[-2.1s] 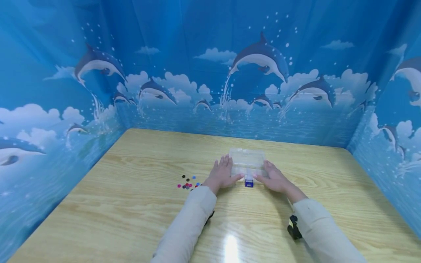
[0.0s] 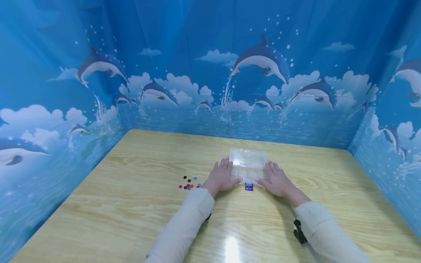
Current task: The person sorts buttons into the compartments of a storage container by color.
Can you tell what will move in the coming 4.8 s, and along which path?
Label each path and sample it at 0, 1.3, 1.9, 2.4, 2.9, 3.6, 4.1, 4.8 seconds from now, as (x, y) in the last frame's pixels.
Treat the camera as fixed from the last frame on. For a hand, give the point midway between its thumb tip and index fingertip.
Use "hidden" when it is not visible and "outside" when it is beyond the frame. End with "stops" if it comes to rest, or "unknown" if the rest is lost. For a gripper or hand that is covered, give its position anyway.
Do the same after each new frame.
clear plastic compartment box: (249, 167) (248, 170) (247, 171) (246, 172) (246, 173) (245, 175) (245, 178) (245, 180)

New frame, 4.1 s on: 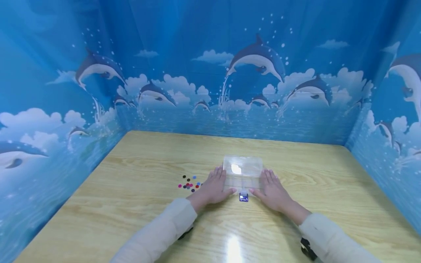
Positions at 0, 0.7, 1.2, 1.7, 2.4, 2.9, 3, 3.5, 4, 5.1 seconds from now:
clear plastic compartment box: (243, 176) (243, 178) (242, 181) (241, 181) (241, 181) (241, 182) (241, 182) (239, 183) hidden (240, 184)

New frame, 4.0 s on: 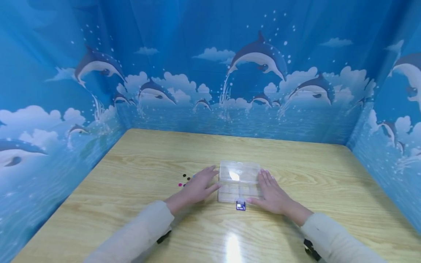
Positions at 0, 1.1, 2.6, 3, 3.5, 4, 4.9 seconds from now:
left hand: (220, 178) (195, 164) (184, 173) (184, 174) (185, 176) (183, 174) (185, 172)

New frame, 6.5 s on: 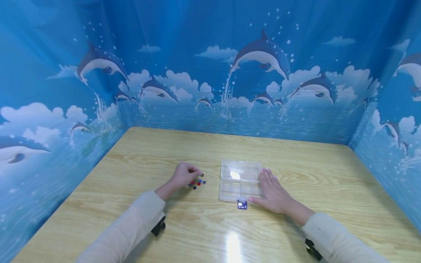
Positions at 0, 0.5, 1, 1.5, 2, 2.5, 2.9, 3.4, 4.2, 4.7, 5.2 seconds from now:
small dark brown button: (202, 175) (207, 176) (214, 177) (220, 178) (226, 178) (227, 180) stops
left hand: (200, 174) (205, 175) (212, 176) (218, 177) (224, 177) (226, 179) (228, 181) (224, 177) (215, 171) (208, 170) (203, 168)

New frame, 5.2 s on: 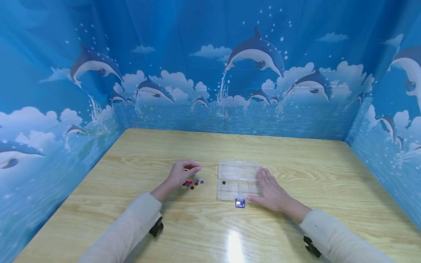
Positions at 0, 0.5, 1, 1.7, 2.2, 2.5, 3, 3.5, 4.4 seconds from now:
left hand: (200, 168) (194, 168) (190, 172) (187, 176) (187, 177) (187, 177) (187, 177) (186, 175) (187, 174)

